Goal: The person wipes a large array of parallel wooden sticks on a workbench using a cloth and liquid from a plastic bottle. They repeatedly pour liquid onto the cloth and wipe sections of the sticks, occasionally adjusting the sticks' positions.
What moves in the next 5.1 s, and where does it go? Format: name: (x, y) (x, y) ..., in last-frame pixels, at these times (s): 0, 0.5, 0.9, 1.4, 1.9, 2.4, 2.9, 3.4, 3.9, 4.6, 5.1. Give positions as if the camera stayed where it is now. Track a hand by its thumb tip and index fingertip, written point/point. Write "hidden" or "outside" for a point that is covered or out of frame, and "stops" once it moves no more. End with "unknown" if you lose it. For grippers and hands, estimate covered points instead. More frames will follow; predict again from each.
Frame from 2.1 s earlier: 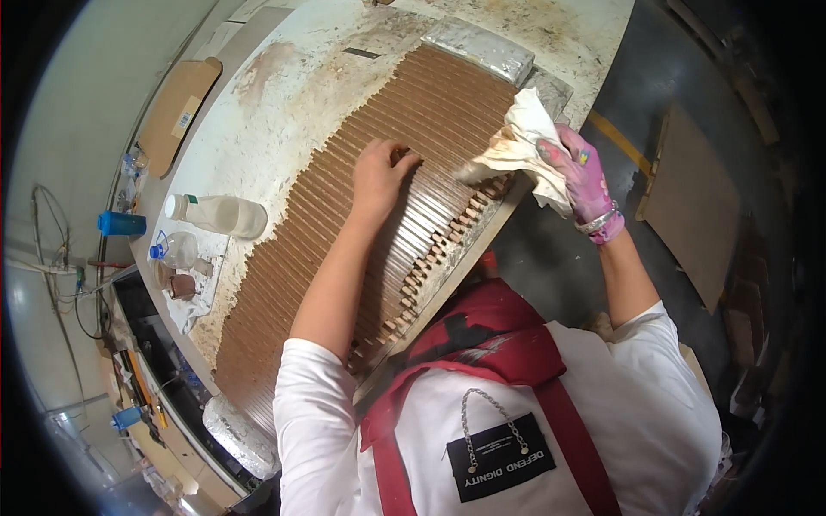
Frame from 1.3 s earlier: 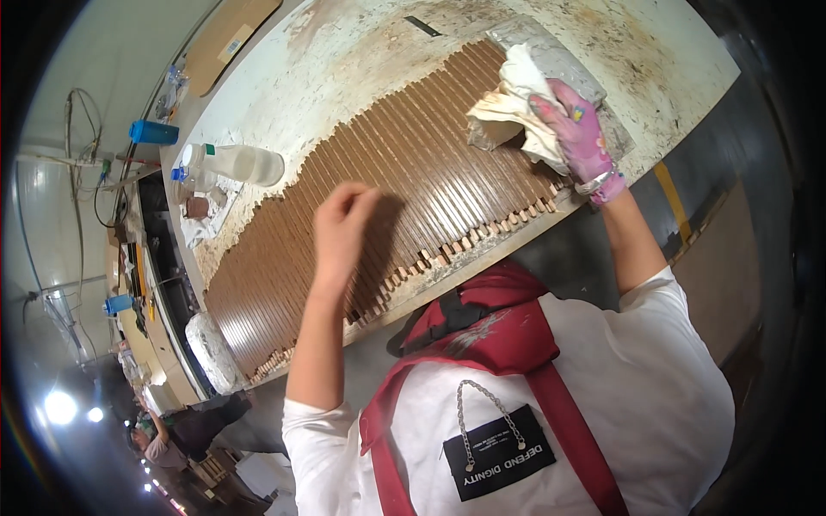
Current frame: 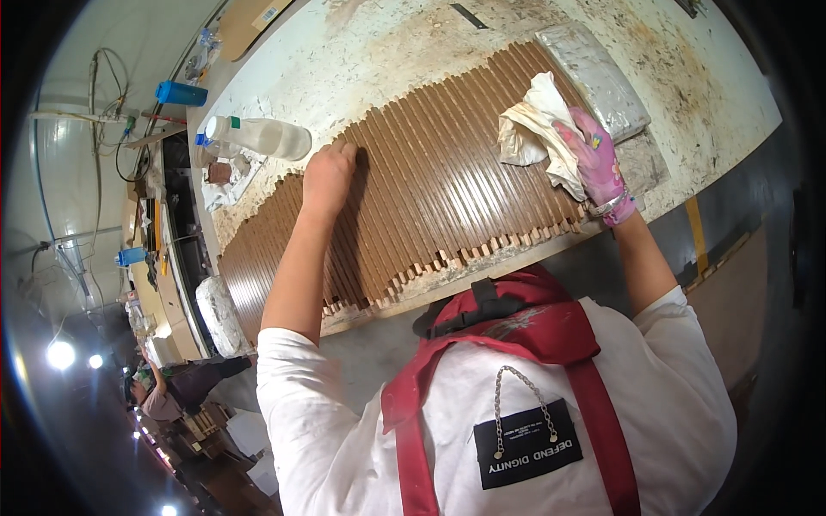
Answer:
stained white cloth: (539, 129) (549, 130) (552, 121) (559, 120) (552, 123) (440, 120) (351, 185) (237, 95) (352, 129) (359, 181) (355, 188)
clear plastic bottle with white cap: (263, 137) (263, 137) (263, 137) (263, 137) (263, 137) (263, 137) (263, 137) (306, 72) (289, 136) (232, 186) (240, 179)
left hand: (348, 158)/(345, 157) (360, 425)/(361, 411) (316, 328)/(312, 327) (315, 301)/(310, 293) (358, 415)/(351, 404) (354, 289)/(349, 278) (263, 192)/(252, 175) (312, 129)/(287, 102) (292, 143)/(306, 112) (243, 180)/(265, 160) (248, 174)/(273, 158)
right hand: (555, 128)/(558, 110) (571, 131)/(569, 116) (569, 114)/(562, 103) (574, 113)/(567, 102) (567, 116)/(560, 105) (445, 110)/(450, 87) (361, 183)/(360, 161) (245, 135)/(232, 102) (356, 108)/(364, 87) (378, 153)/(344, 158) (369, 161)/(343, 161)

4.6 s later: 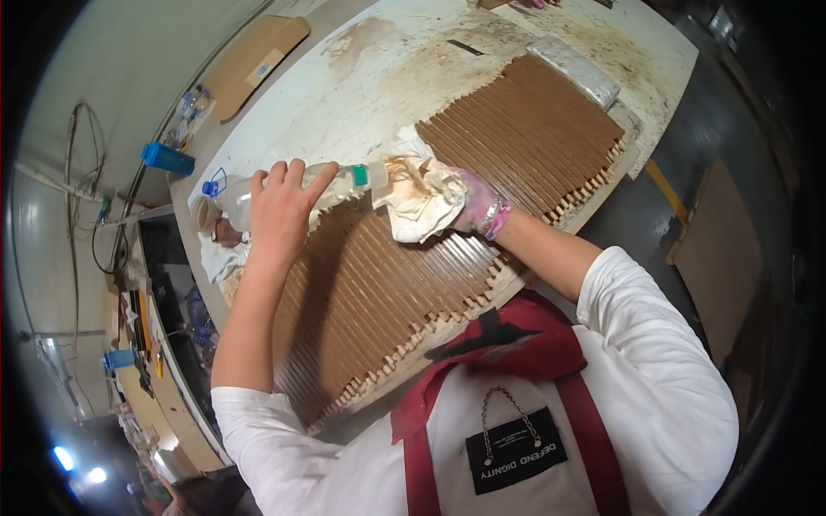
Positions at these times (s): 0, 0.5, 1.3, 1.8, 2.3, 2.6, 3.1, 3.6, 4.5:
stained white cloth: (418, 191) (420, 195) (431, 174) (440, 151) (346, 183) (350, 173) (354, 233) (330, 293) (291, 299)
clear plastic bottle with white cap: (294, 193) (300, 189) (338, 143) (307, 141) stops
left hand: (299, 194)/(331, 166) (304, 189)/(338, 165) (345, 160)/(326, 128) (335, 185)/(303, 163) (480, 308)/(465, 261) (480, 305)/(470, 262) (479, 302)/(464, 261) (484, 301)/(469, 260) (397, 341)/(367, 311)
right hand: (431, 161)/(401, 170) (431, 165)/(404, 170) (457, 149)/(423, 156) (453, 123)/(430, 139) (340, 167)/(351, 177) (347, 175)/(357, 165) (365, 236)/(364, 229) (330, 297)/(325, 289) (294, 301)/(293, 297)

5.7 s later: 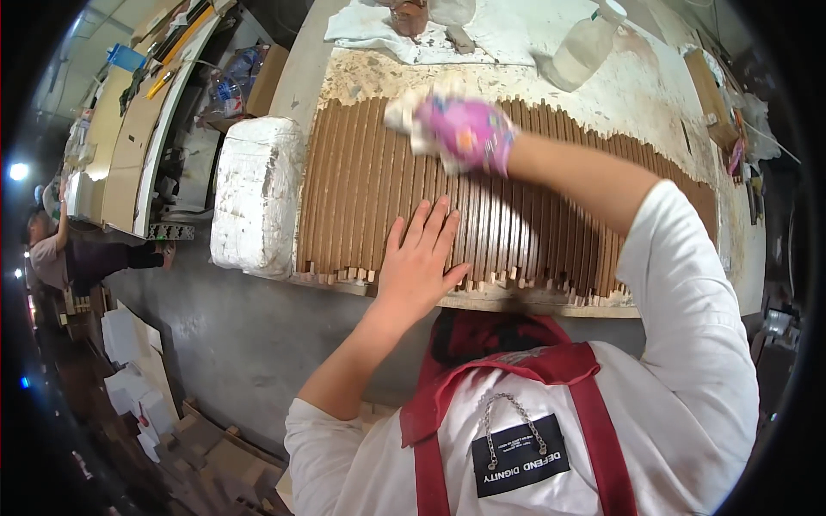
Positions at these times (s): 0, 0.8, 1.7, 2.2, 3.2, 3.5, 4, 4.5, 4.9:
stained white cloth: (419, 120) (416, 109) (445, 94) (436, 201) (478, 276) (576, 177) (664, 206) (611, 180) (611, 161)
left hand: (461, 266)/(453, 213) (412, 275)/(391, 229) (441, 266)/(429, 214) (446, 287)/(449, 260) (449, 282)/(443, 247) (447, 252)/(448, 225) (568, 269)/(558, 279) (525, 172)/(523, 162) (567, 149)/(575, 126)
right hand: (411, 131)/(425, 143) (412, 154)/(413, 138) (435, 87)/(450, 105) (432, 219)/(428, 206) (486, 271)/(479, 254) (588, 164)/(572, 144) (691, 195)/(674, 183) (615, 196)/(622, 174) (607, 176)/(609, 167)

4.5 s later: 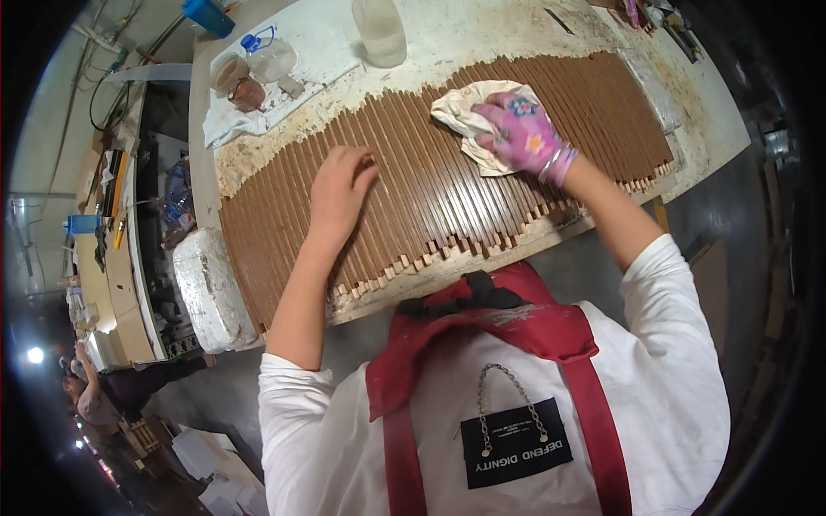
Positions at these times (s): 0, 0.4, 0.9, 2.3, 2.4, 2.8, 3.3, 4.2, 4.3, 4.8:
stained white cloth: (475, 119) (475, 99) (506, 95) (687, 91) (647, 65) (661, 140) (654, 138) (582, 43) (606, 49) (576, 33)
array of brown wooden sticks: (426, 170) (426, 170) (426, 170) (426, 170) (426, 170) (426, 170) (426, 170) (426, 170) (426, 170) (459, 173)
left hand: (369, 170)/(366, 162) (417, 118)/(415, 93) (415, 121)/(415, 94) (577, 65)/(580, 44) (599, 57)/(598, 39) (608, 67)/(606, 55) (621, 60)/(620, 43) (597, 48)/(600, 41) (612, 57)/(614, 49) (588, 20)/(581, 11)
right hand: (486, 131)/(487, 105) (477, 115)/(479, 104) (487, 111)/(488, 111) (687, 82)/(679, 75) (655, 67)/(649, 61) (646, 121)/(641, 116) (651, 133)/(644, 128) (644, 148)/(650, 155) stops

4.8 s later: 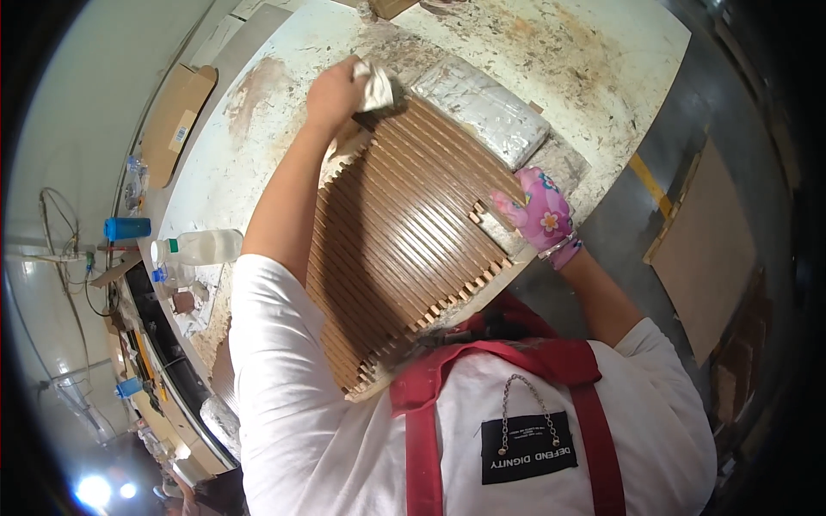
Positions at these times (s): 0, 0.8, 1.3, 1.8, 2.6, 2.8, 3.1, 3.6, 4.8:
stained white cloth: (365, 93) (318, 75) stops
plastic-wrapped block: (481, 111) (481, 111) (481, 111) (467, 101) (470, 92) (464, 91) (502, 80) (537, 45) (540, 46)
array of brown wooden sticks: (381, 252) (373, 260) (362, 264) stops
left hand: (360, 74)/(352, 64) (412, 109)/(400, 116) (403, 244)/(381, 214) (330, 272)/(324, 271) (315, 357)/(328, 368) (297, 379)/(305, 384) (321, 379)/(324, 375) (349, 378)/(349, 372) (348, 399)/(330, 380)
right hand: (495, 199)/(519, 184) (517, 188)/(527, 175) (534, 179)/(536, 153) (477, 129)/(479, 82) (490, 119)/(491, 79) (477, 120)/(479, 77) (509, 89)/(520, 50) (533, 52)/(542, 19) (515, 158)/(525, 129)

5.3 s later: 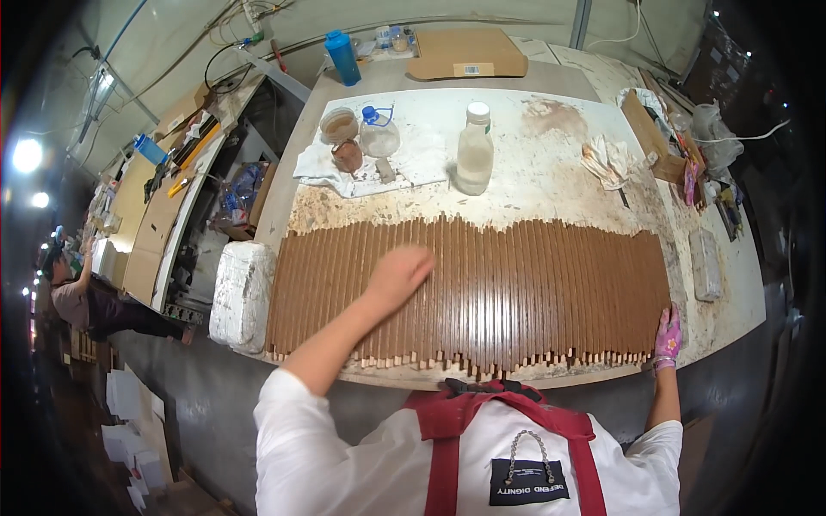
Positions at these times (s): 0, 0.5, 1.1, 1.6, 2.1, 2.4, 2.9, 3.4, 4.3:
clear plastic bottle with white cap: (475, 152) (476, 152) (467, 123) (456, 122) stops
array of brown wooden sticks: (465, 294) (465, 294) (465, 294) (465, 294) (465, 294) (465, 294) (465, 294) (473, 307) (475, 273)
left hand: (431, 266)/(428, 260) (491, 133)/(470, 98) (475, 104)/(456, 79) (486, 208)/(485, 173) (490, 393)/(508, 359) (510, 384)/(530, 354) (499, 371)/(527, 355) (502, 366)/(530, 342) (538, 344)/(558, 321)
right hand: (666, 310)/(673, 303) (668, 314)/(675, 305) (669, 316)/(674, 309) (669, 315)/(674, 307) (653, 329)/(667, 304) (634, 357)/(659, 315) (630, 364)/(654, 321) (629, 343)/(649, 297) (600, 341)/(607, 308)

